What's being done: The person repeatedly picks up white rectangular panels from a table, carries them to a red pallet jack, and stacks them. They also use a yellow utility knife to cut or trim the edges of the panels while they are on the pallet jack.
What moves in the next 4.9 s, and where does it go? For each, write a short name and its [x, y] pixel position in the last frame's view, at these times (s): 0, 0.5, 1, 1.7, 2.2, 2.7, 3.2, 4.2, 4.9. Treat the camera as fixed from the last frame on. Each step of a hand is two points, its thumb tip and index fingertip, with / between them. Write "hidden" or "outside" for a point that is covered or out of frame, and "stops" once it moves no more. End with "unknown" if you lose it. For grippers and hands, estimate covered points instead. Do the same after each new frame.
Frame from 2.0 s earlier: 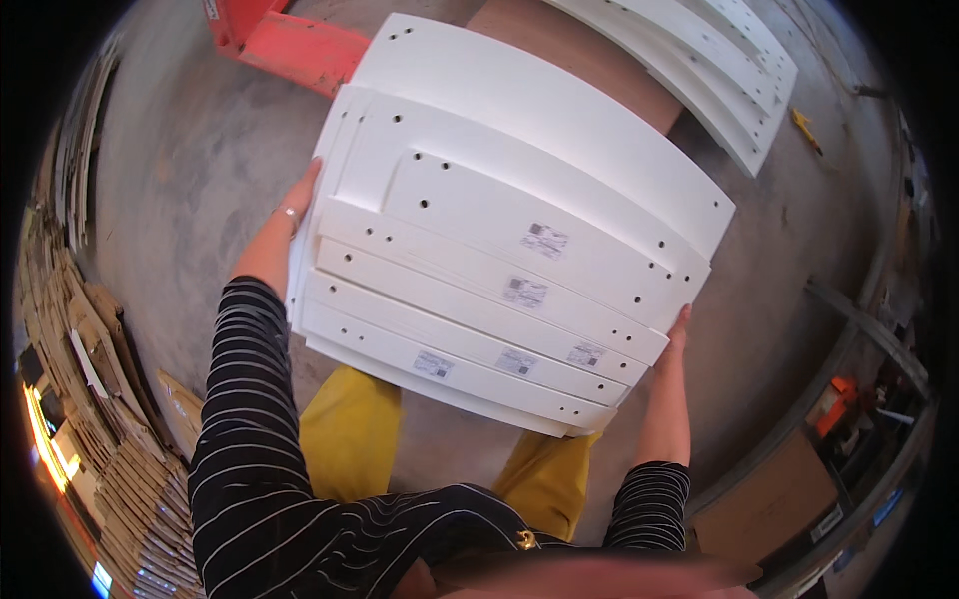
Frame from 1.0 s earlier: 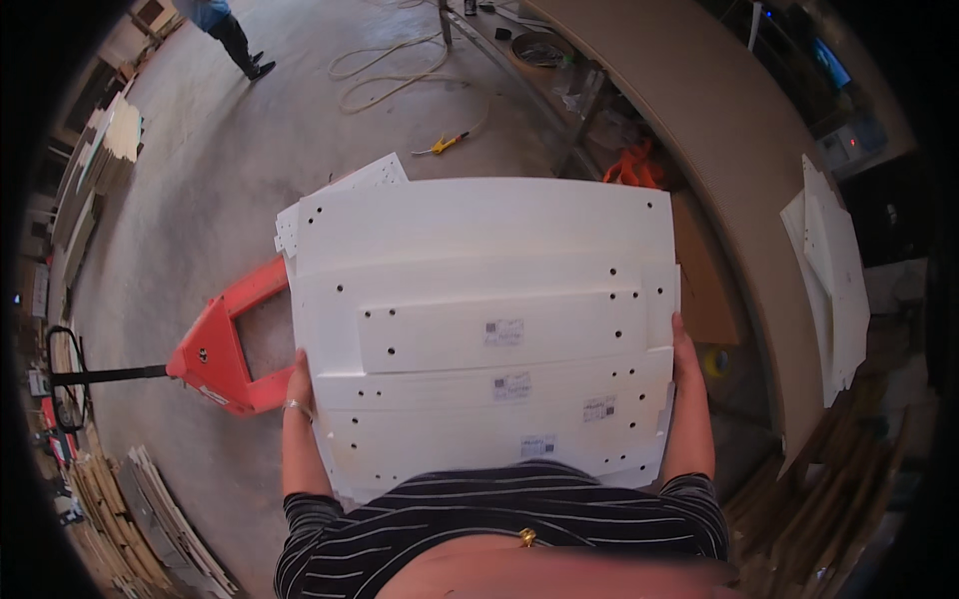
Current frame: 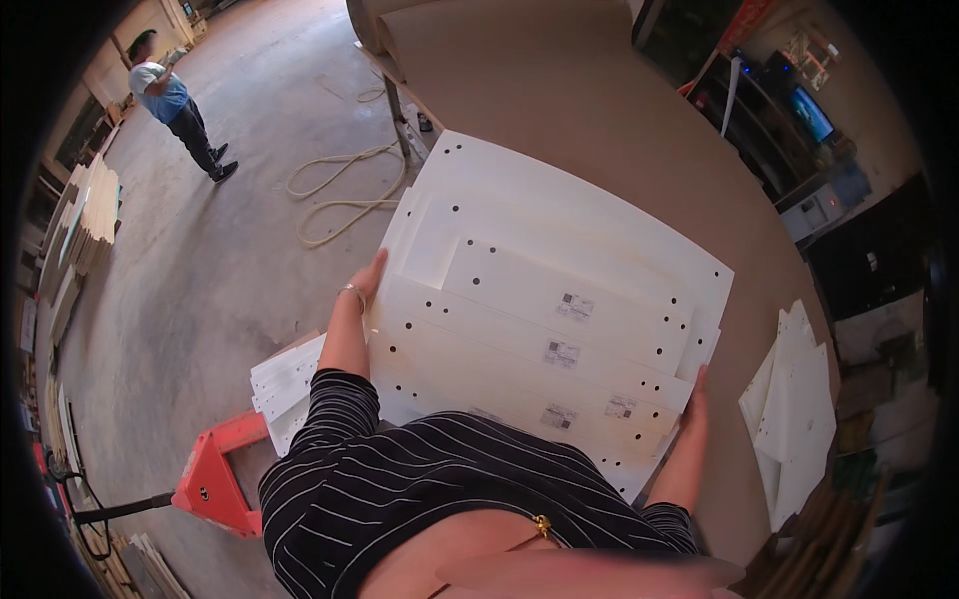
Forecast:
stack of white panels: [542, 314] [572, 262] [556, 279] [553, 283] [555, 283] [550, 287] [548, 301] [586, 269] [577, 273]
short white drilled panel: [569, 304] [585, 256] [579, 253] [584, 235] [574, 243] [566, 253] [558, 259] [620, 225] [616, 227]
narrow white labeled strip: [523, 450] [545, 361] [538, 372] [535, 350] [523, 363] [511, 376] [496, 384] [539, 304] [535, 304]
left hand: [387, 246]/[396, 269] [419, 219]/[426, 244] [417, 216]/[422, 242] [379, 291]/[385, 305] [367, 315]/[371, 322] [357, 341]/[357, 337] [338, 346]/[352, 362] [400, 237]/[412, 254] [397, 235]/[395, 245]
right hand: [706, 362]/[683, 364] [718, 291]/[701, 306] [704, 385]/[710, 398] [674, 427]/[673, 429] [667, 437]/[661, 438] [660, 453]/[655, 454] [651, 463]/[633, 456] [625, 448]/[619, 435] [626, 447]/[621, 444]

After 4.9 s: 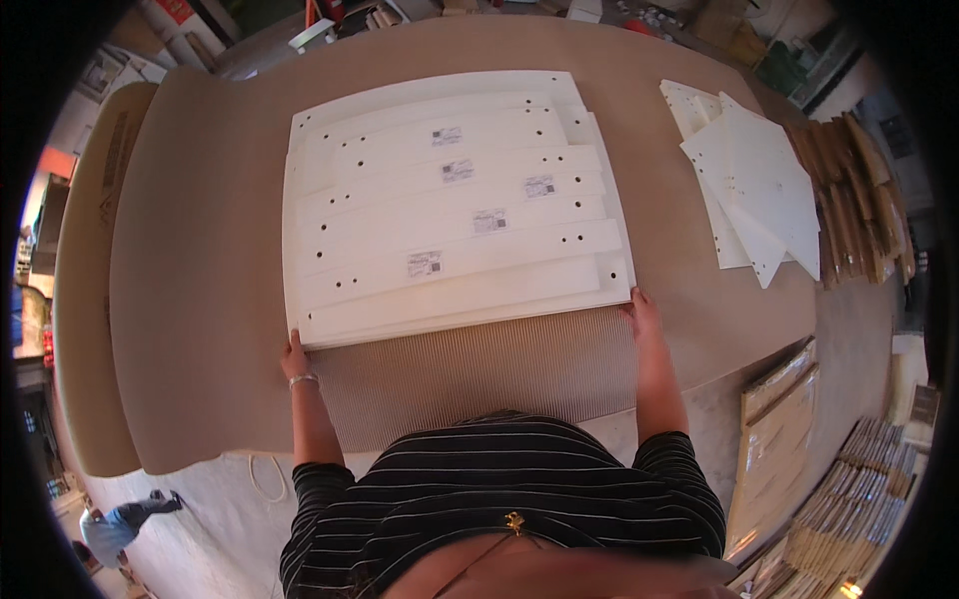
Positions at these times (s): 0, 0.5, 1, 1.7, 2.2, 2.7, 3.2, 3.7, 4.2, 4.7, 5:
stack of white panels: [453, 202] [437, 204] [411, 226] stops
short white drilled panel: [445, 136] [452, 131] [447, 128] [447, 128] [447, 128] [447, 128] [450, 122] [444, 162] stops
narrow white labeled strip: [447, 261] [453, 251] [432, 256] [432, 256] [447, 251] [448, 243] [439, 262] [442, 278] [463, 330] [463, 335] [444, 240]
right hand: [634, 287]/[627, 289] [632, 258]/[642, 241] [541, 293]/[545, 256] [575, 351]/[590, 321] [479, 268]/[457, 216] [496, 271]/[473, 220] [456, 144]/[447, 118] [481, 243]/[462, 197] [519, 344]/[488, 288] [522, 347]/[479, 302] [524, 246]/[474, 197]

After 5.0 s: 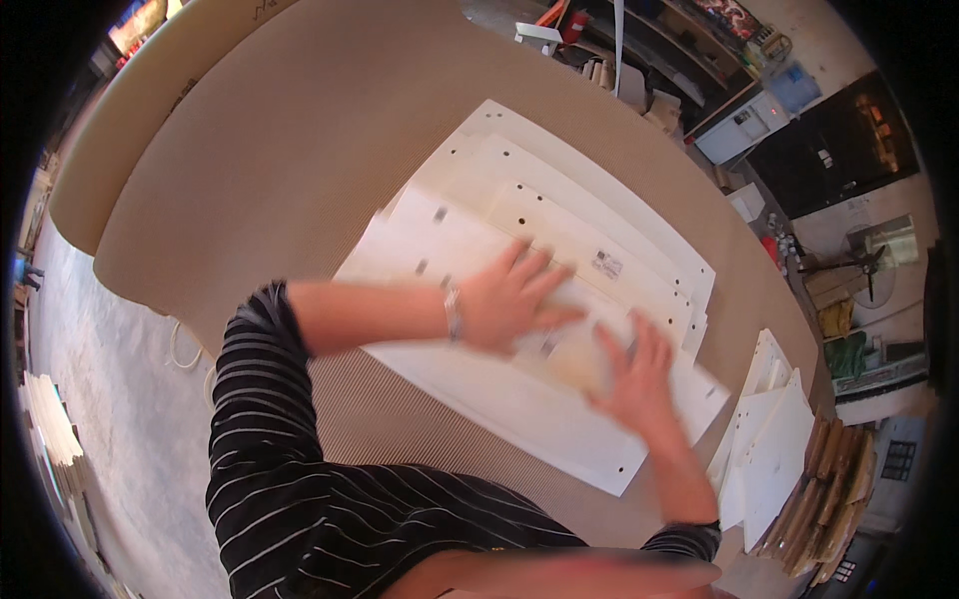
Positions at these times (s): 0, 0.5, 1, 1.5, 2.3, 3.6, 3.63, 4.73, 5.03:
stack of white panels: [539, 292] [539, 292] [539, 292] [539, 292] [539, 292] [539, 292] [539, 292] [513, 286] [514, 274]
narrow white labeled strip: [551, 341] [598, 182] [604, 183] [620, 206] hidden hidden hidden hidden hidden
left hand: [515, 338]/[584, 309] [576, 192]/[604, 166] [554, 170]/[568, 157] [443, 331]/[482, 258] [487, 189]/[551, 154] [325, 287]/[306, 273] [303, 313]/[283, 307] [435, 383]/[437, 395] [428, 384]/[435, 398]
right hand: [597, 388]/[603, 325] [621, 222]/[621, 177] [616, 212]/[618, 192] [566, 399]/[602, 330] [645, 290]/[660, 229] [631, 186]/[632, 186] [630, 186]/[632, 187] [615, 176]/[633, 176] [609, 177]/[625, 176]

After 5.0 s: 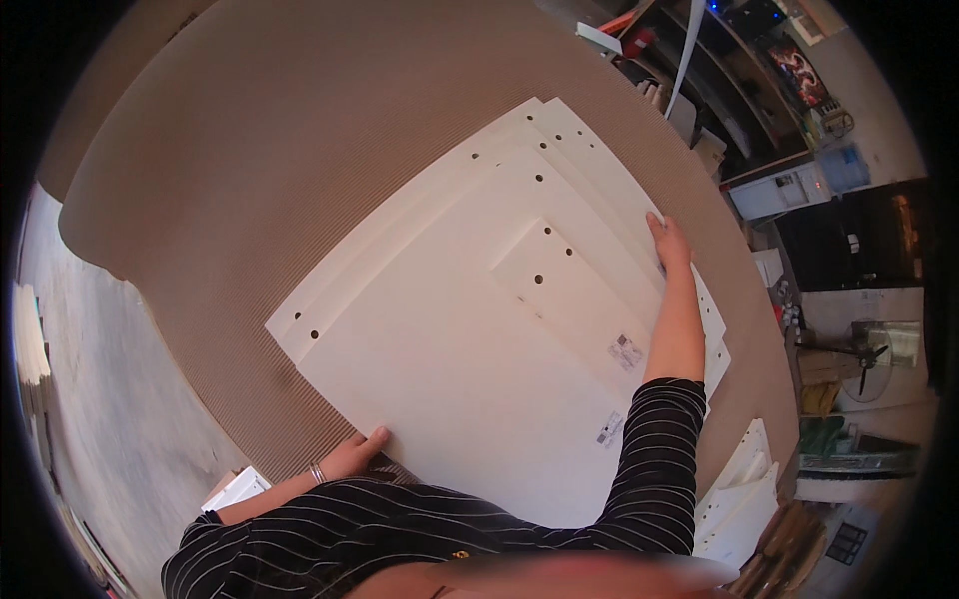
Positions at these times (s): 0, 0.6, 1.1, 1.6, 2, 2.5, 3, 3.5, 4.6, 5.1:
stack of white panels: [509, 307] [525, 321] [525, 321] [525, 321] [525, 321] [525, 321] [525, 321] [525, 321] [513, 334] [547, 361]
narrow white drilled strip: [652, 225] [702, 211] [745, 272] [746, 298] [755, 312] [750, 303] [688, 223] [654, 234] [674, 274] [674, 274]
left hand: [382, 426]/[389, 434] [348, 388]/[351, 398] [611, 205]/[613, 191] [595, 211]/[617, 194] [604, 185]/[620, 167] [624, 189]/[622, 176] [624, 201]/[624, 179] [332, 193]/[316, 159] [388, 400]/[405, 402] [397, 389]/[402, 390]
right hand: [646, 217]/[663, 218] [703, 210]/[709, 216] [751, 277]/[746, 292] [755, 305]/[746, 318] [764, 321]/[760, 328] [763, 311]/[756, 317] [689, 207]/[690, 222] [658, 234]/[669, 233] [629, 245]/[649, 228] [556, 501]/[581, 488]

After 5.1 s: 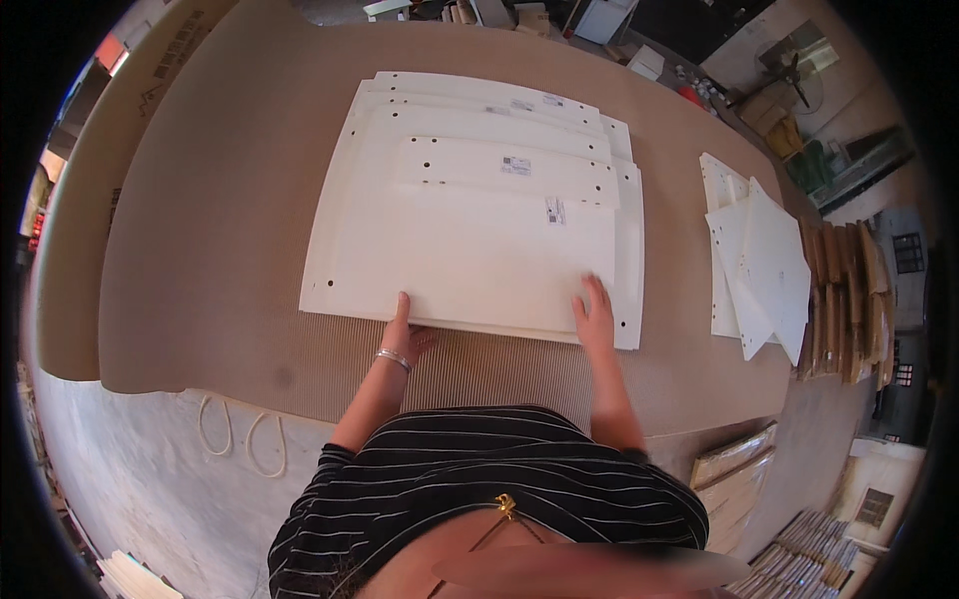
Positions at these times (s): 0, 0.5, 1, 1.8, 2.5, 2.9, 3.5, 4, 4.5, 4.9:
short white drilled panel: [512, 166] [512, 166] [512, 166] [533, 206] [616, 409] [627, 324] [508, 73] [485, 90] stops
left hand: [404, 292]/[417, 307] [407, 293]/[415, 302] [371, 354]/[358, 338] [389, 342]/[369, 329] [389, 332]/[372, 318] [391, 335]/[373, 322] [389, 356]/[368, 340] [385, 361]/[366, 342] [389, 345]/[367, 331] [350, 320]/[319, 310]
right hand: [573, 300]/[584, 279] [548, 360]/[577, 332] [567, 327]/[596, 300] [541, 235]/[547, 192] [674, 407]/[599, 364] [652, 324]/[619, 301] [509, 97]/[511, 64] [479, 102]/[489, 76] [540, 250]/[545, 228] [613, 418]/[624, 406]

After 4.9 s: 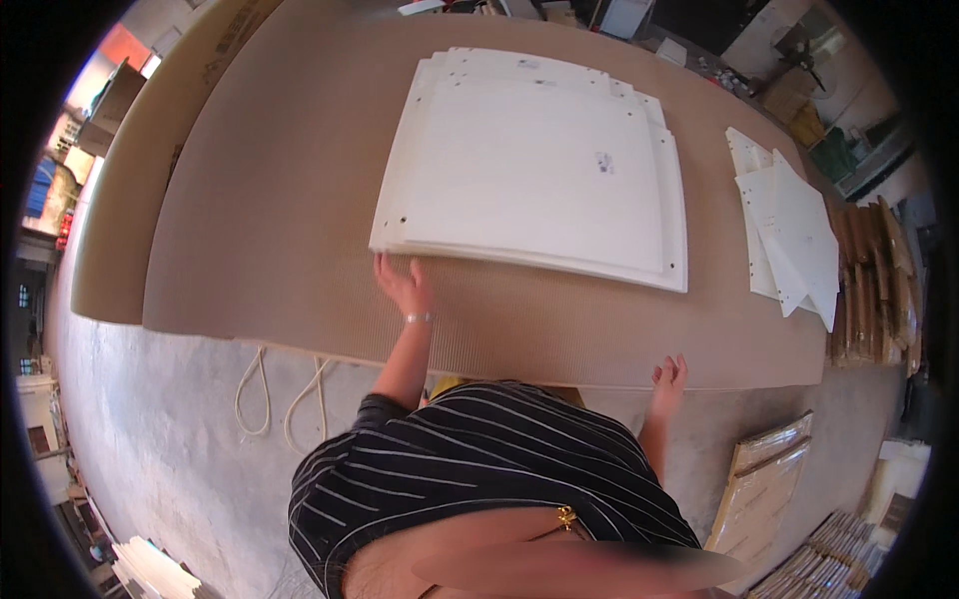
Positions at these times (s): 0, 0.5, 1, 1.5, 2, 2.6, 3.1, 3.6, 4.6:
stack of white panels: [536, 162] [547, 168] [556, 167] [574, 157] stops
left hand: [415, 263]/[385, 253] [405, 223]/[393, 210] [391, 210]/[387, 201] [399, 179]/[394, 162] [626, 246]/[661, 227] [635, 256]/[666, 221] [635, 257]/[662, 226] [639, 372]/[644, 347] [748, 306]/[746, 297]
right hand: [666, 365]/[676, 355] [635, 260]/[662, 267] [621, 259]/[654, 260] [544, 455]/[554, 455] [440, 474]/[433, 474] [454, 514]/[449, 512] [569, 511]/[564, 509] [677, 487]/[676, 483] [820, 313]/[816, 312]

